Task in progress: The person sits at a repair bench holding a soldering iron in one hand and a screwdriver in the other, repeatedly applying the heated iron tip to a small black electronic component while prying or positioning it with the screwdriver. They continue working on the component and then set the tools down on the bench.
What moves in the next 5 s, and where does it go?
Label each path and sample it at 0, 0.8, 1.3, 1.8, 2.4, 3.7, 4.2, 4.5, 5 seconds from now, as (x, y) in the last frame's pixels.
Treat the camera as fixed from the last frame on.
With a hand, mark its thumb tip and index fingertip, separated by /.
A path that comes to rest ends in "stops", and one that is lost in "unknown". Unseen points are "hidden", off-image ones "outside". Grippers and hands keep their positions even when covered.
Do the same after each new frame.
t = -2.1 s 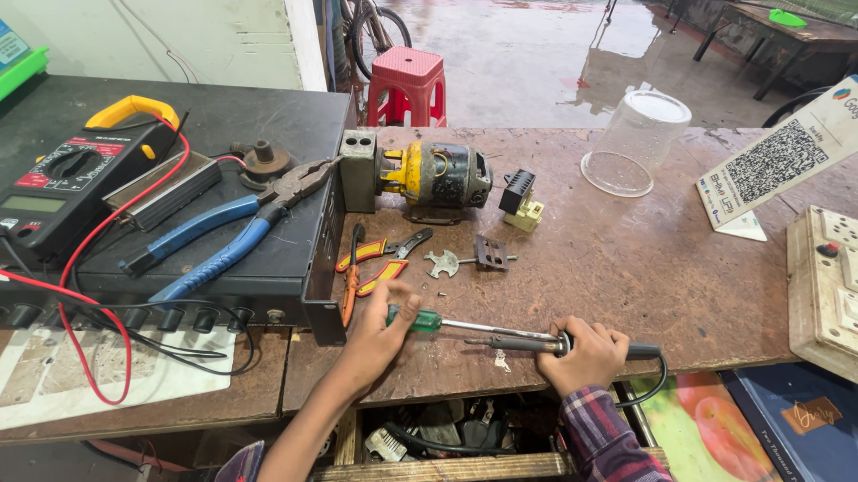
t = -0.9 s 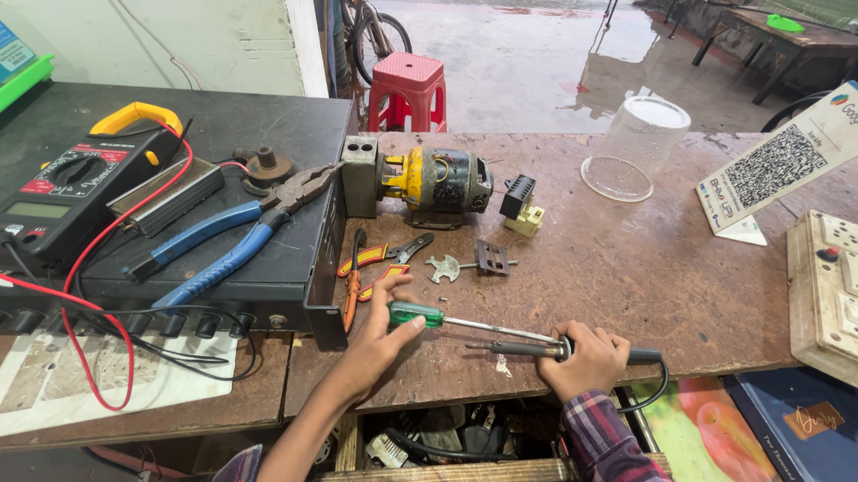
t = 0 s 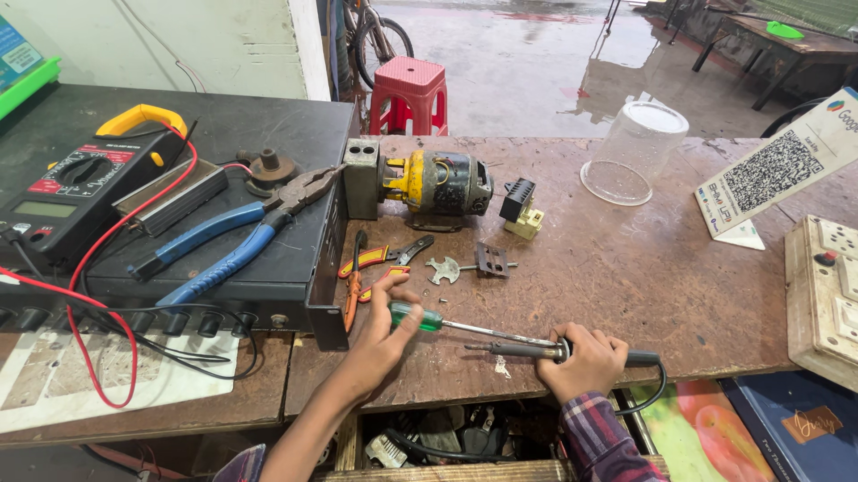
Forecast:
green-handled screwdriver: (471, 328) (471, 333) (470, 332) (461, 344) stops
black-handled soldering iron: (562, 351) (562, 351) (564, 350) (558, 345) (554, 341) stops
left hand: (419, 309)/(407, 282) (414, 307)/(410, 299) (417, 309)/(405, 291) (407, 306)/(404, 296) (435, 325)/(443, 307) (438, 311)/(442, 300) (475, 318)/(468, 303) (475, 347)/(483, 325) (470, 353)/(482, 331)
right hand: (547, 348)/(556, 344) (549, 344)/(556, 341) (548, 345)/(556, 343) (544, 338)/(552, 336) (544, 334)/(547, 334) (541, 334)/(547, 331) (536, 335)/(542, 330) (538, 334)/(545, 321) (551, 357)/(544, 320)

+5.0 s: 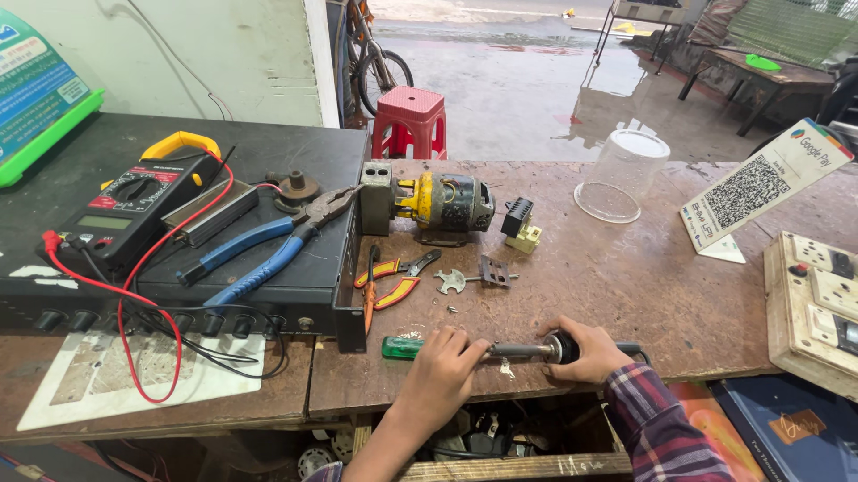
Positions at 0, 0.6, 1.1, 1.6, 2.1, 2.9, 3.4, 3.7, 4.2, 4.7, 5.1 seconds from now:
green-handled screwdriver: (464, 352) (464, 352) (464, 352) (464, 352) (464, 352) (464, 352) (454, 351) (452, 354) (451, 350) (451, 341) (456, 332)
black-handled soldering iron: (554, 349) (552, 348) (549, 343) (542, 337) (538, 345) (536, 346) (536, 338) stops
left hand: (473, 364)/(485, 342) (468, 358)/(479, 337) (473, 353)/(479, 335) (466, 344)/(472, 327) (459, 343)/(469, 330) (451, 348)/(465, 335) (409, 361)/(417, 327) (408, 363)/(414, 333) (398, 365)/(409, 323) (391, 366)/(407, 321) (401, 350)/(416, 311)
right hand: (551, 371)/(543, 335) (548, 373)/(543, 337) (539, 367)/(549, 323) (532, 356)/(566, 318) (520, 369)/(542, 328) (524, 366)/(533, 335) (528, 360)/(533, 327) stops

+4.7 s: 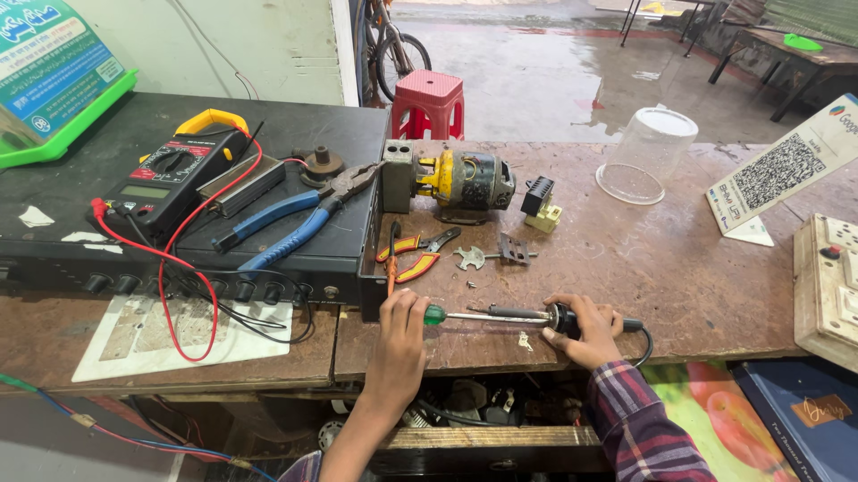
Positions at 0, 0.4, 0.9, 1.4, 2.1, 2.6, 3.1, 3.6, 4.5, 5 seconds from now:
left hand: (409, 343)/(425, 299) (419, 328)/(434, 290) (416, 334)/(434, 295) (415, 340)/(438, 302) (413, 342)/(434, 307) (413, 342)/(432, 305) (414, 341)/(432, 307) (411, 341)/(428, 309) (432, 327)/(424, 310) (436, 316)/(428, 305)

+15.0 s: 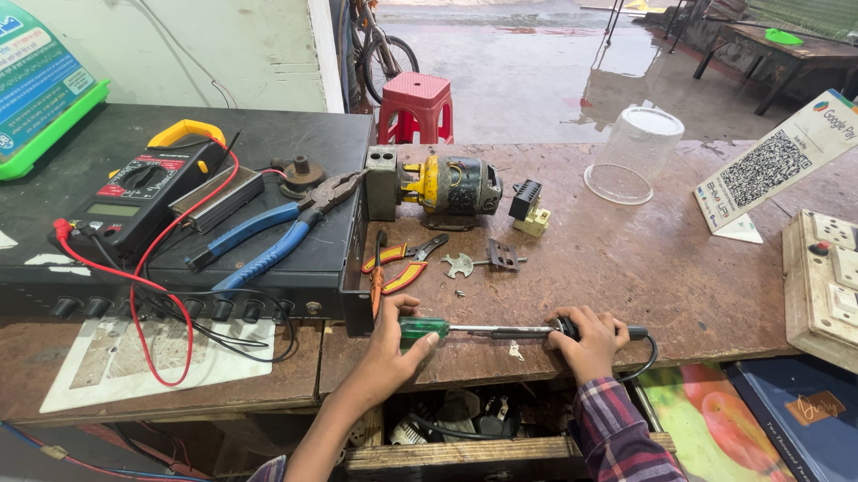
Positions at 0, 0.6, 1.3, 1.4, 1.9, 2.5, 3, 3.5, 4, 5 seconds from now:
left hand: (435, 334)/(415, 304) (430, 339)/(406, 294) (429, 336)/(414, 309) (431, 331)/(415, 298) (428, 329)/(416, 295) (428, 321)/(417, 298) (429, 321)/(420, 316) (436, 331)/(424, 307) (438, 328)/(423, 314) (418, 309)/(414, 329)

